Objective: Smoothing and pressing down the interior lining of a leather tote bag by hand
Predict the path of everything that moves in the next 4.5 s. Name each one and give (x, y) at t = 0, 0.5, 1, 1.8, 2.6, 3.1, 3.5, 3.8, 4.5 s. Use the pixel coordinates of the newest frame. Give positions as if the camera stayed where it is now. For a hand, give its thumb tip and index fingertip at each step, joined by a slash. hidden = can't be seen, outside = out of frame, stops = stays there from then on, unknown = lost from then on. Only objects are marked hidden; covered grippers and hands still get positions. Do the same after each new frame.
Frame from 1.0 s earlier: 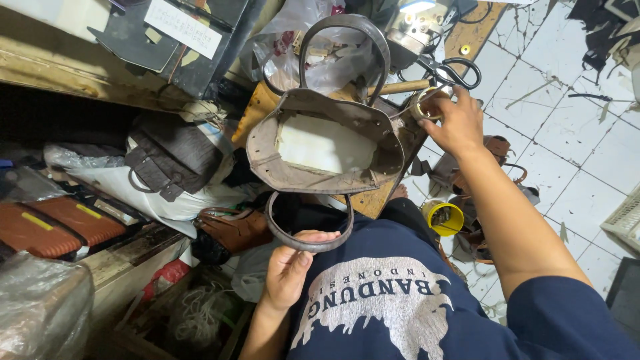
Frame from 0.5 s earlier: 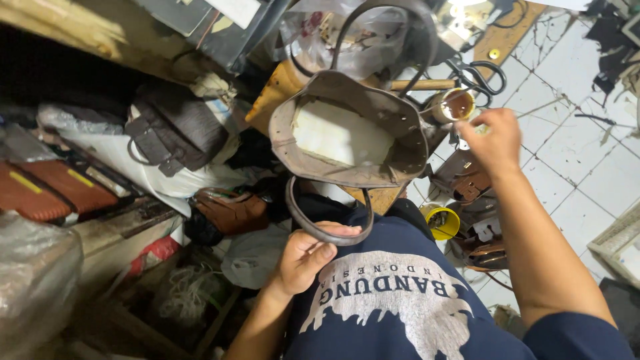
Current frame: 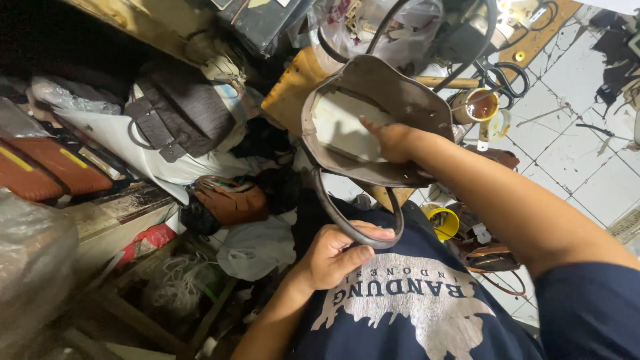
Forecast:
grey-brown leather tote bag: (375, 122) (358, 116) (374, 116) (406, 128) (404, 128) (394, 125) (383, 123) (375, 122) (364, 121)
left hand: (373, 249)/(388, 233) (365, 246)/(379, 230) (375, 242)/(389, 229) (386, 242)/(398, 233) (386, 245)/(400, 234) (374, 245)/(388, 232) (375, 251)/(390, 237) (372, 255)/(388, 240) (369, 253)/(383, 239)
right hand: (384, 150)/(364, 122) (374, 126)/(370, 121) (373, 142)/(352, 133) (480, 116)/(477, 82) (483, 125)/(498, 97) (474, 130)/(487, 117) (471, 116)/(483, 102) (378, 155)/(355, 141) (366, 149)/(353, 145)

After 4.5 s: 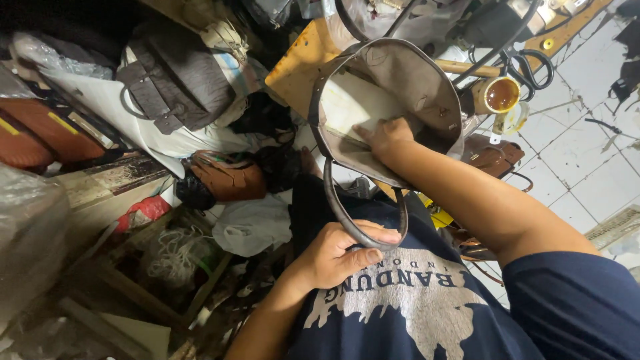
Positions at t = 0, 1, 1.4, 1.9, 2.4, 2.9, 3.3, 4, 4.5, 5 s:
grey-brown leather tote bag: (386, 112) (392, 116) (396, 116) (388, 139) (363, 158) (373, 168) (320, 198) (257, 211) (189, 250) (199, 273)
left hand: (381, 254)/(395, 239) (390, 248)/(402, 235) (392, 252)/(404, 240) (390, 257)/(403, 243) (390, 257)/(405, 238) (387, 252)/(400, 237) (341, 253)/(348, 229) (215, 263)/(208, 243) (133, 271)/(133, 270) (167, 286)/(171, 284)
right hand: (375, 136)/(361, 131) (385, 133)/(368, 113) (383, 120)/(381, 121) (437, 103)/(419, 75) outside/(541, 22) (465, 117)/(495, 55) (374, 283)/(366, 256) (358, 229)/(342, 191) (401, 179)/(395, 146) (385, 173)/(382, 143)

